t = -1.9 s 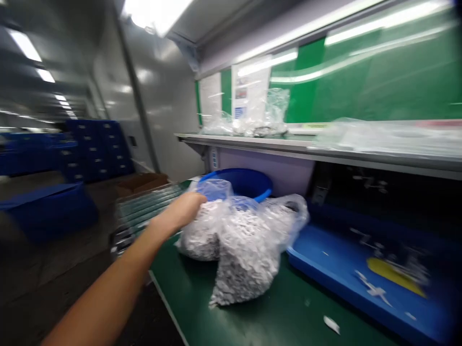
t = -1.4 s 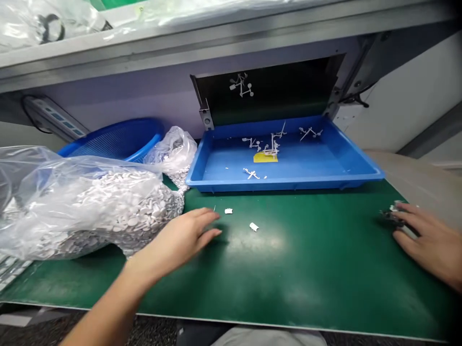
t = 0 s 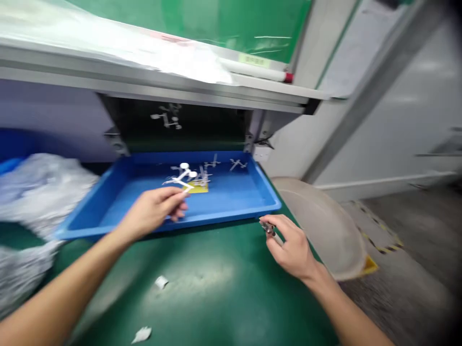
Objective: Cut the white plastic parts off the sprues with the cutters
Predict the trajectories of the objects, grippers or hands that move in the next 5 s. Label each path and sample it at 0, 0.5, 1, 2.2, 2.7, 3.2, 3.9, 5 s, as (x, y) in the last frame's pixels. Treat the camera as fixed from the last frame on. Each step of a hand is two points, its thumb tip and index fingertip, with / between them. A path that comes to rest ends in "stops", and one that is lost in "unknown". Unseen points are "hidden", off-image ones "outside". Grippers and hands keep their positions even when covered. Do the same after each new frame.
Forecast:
small metal cutters: (269, 229) (210, 245) (210, 250) (219, 244) (212, 251) (213, 247) (211, 252) (213, 252)
white plastic sprue: (181, 179) (205, 225) (210, 227) (196, 235) (181, 245) (192, 247) (213, 256) (194, 303)
small white plastic part: hidden (196, 244) (200, 248) (160, 291) stops
left hand: (186, 201)/(187, 205) (189, 247)/(201, 235) (188, 252)/(202, 245) (167, 265)/(166, 265) (170, 246)/(170, 239) (177, 246)/(179, 246) (193, 258)/(201, 247) outside
right hand: (272, 235)/(260, 222) (216, 248)/(205, 243) (216, 254)/(205, 249) (222, 249)/(212, 248) (218, 254)/(208, 252) (218, 252)/(209, 249) (213, 257)/(204, 250) (216, 257)/(212, 249)

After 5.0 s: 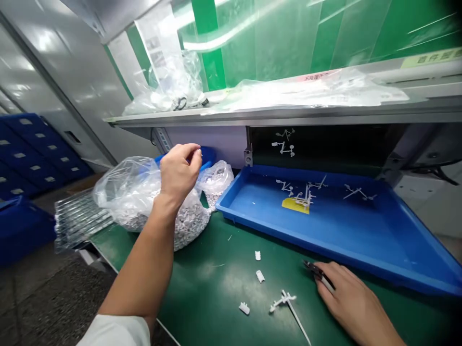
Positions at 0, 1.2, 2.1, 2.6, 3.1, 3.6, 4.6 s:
small metal cutters: (316, 272) (320, 266) (314, 278) (350, 265) (308, 283) (339, 293) (335, 271)
white plastic sprue: (289, 306) (294, 304) (290, 246) (319, 252) (328, 323) (327, 301) hidden
left hand: (198, 155)/(200, 151) (289, 301)/(278, 300) (301, 267)/(297, 274) (334, 260)/(325, 268) (217, 162)/(213, 163) (233, 163)/(226, 161) (298, 206)/(295, 206)
right hand: (320, 279)/(314, 268) (326, 275)/(319, 265) (315, 286)/(304, 275) (344, 261)/(335, 254) (320, 295)/(308, 287) (346, 298)/(339, 301) (343, 278)/(327, 262)

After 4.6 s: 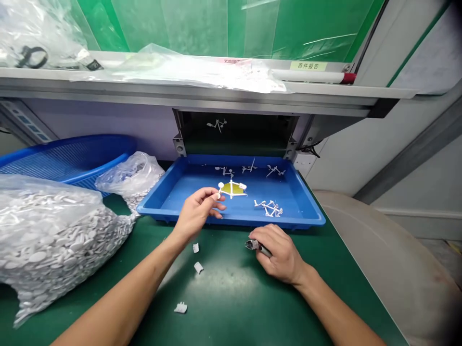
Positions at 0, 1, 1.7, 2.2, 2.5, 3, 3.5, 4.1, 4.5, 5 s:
small metal cutters: (255, 245) (254, 241) (256, 250) (247, 253) (261, 243) (263, 241) (261, 244) (256, 250) (253, 244) (256, 282)
white plastic sprue: (231, 189) (256, 246) (235, 280) (228, 259) (237, 252) (237, 249) (243, 263) (242, 265) (240, 262) (244, 310)
left hand: (222, 197)/(221, 197) (239, 236)/(237, 240) (189, 210)/(187, 211) (30, 215)/(40, 208) (219, 242)/(228, 235) (235, 242)/(238, 232) (242, 250)/(243, 246) (241, 251)/(242, 247) (240, 247)/(240, 243) (166, 194)/(173, 185)
right hand: (261, 248)/(248, 240) (254, 246)/(247, 237) (251, 258)/(246, 248) (244, 265)/(242, 260) (250, 255)/(253, 250) (251, 253)/(253, 248) (260, 247)/(252, 240) (254, 254)/(248, 249) (250, 249)/(248, 251) (253, 305)/(242, 295)

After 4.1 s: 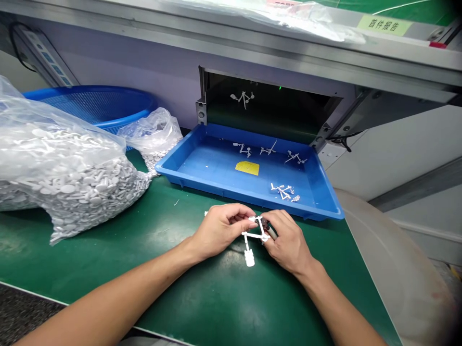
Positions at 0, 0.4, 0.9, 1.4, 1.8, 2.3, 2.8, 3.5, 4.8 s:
small metal cutters: (268, 227) (264, 221) (265, 254) (263, 235) (269, 229) (312, 205) (267, 224) (260, 228) (266, 226)
white plastic sprue: (255, 235) (253, 233) (251, 274) (250, 288) (254, 294) (262, 213) (238, 201) (247, 207) (258, 206)
left hand: (256, 223)/(256, 220) (255, 220)/(254, 217) (191, 149)/(198, 142) (204, 205)/(207, 204) (247, 275)/(264, 277) (255, 231)/(257, 232) (253, 227)/(247, 223) (249, 231)/(241, 230) (249, 224)/(256, 220)
right hand: (265, 230)/(259, 224) (261, 224)/(258, 226) (260, 272)/(250, 262) (261, 254)/(253, 253) (267, 246)/(260, 241) (296, 216)/(291, 204) (269, 232)/(261, 227) (265, 234)/(259, 227) (267, 231)/(260, 223)

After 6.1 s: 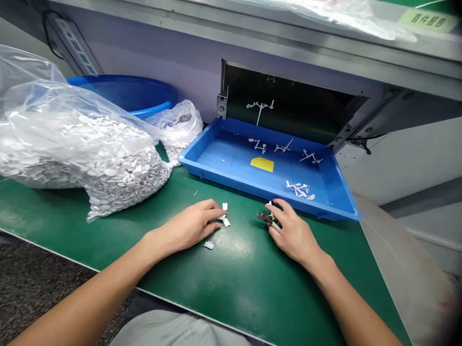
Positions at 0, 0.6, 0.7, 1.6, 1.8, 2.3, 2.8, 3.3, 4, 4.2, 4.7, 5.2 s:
small metal cutters: (268, 218) (417, 214) (401, 213) (274, 206) (268, 209) (262, 209) (259, 212) (257, 215) (259, 208) (259, 206) (260, 210) (259, 212)
white plastic sprue: (260, 109) (260, 109) (260, 109) (269, 180) (260, 184) (261, 187) (253, 184) (236, 192) (239, 203) (254, 208) (257, 210) (260, 215)
left hand: (221, 222)/(230, 215) (221, 195)/(225, 195) (221, 182)/(226, 180) (264, 189)/(265, 195) (256, 201)/(261, 202) (252, 203)/(260, 201) (251, 206)/(260, 202) (220, 204)/(218, 206) (240, 194)/(243, 189) (249, 203)/(253, 197) (251, 205)/(256, 200) (252, 207)/(256, 202)
right hand: (276, 224)/(269, 209) (411, 232)/(414, 212) unknown

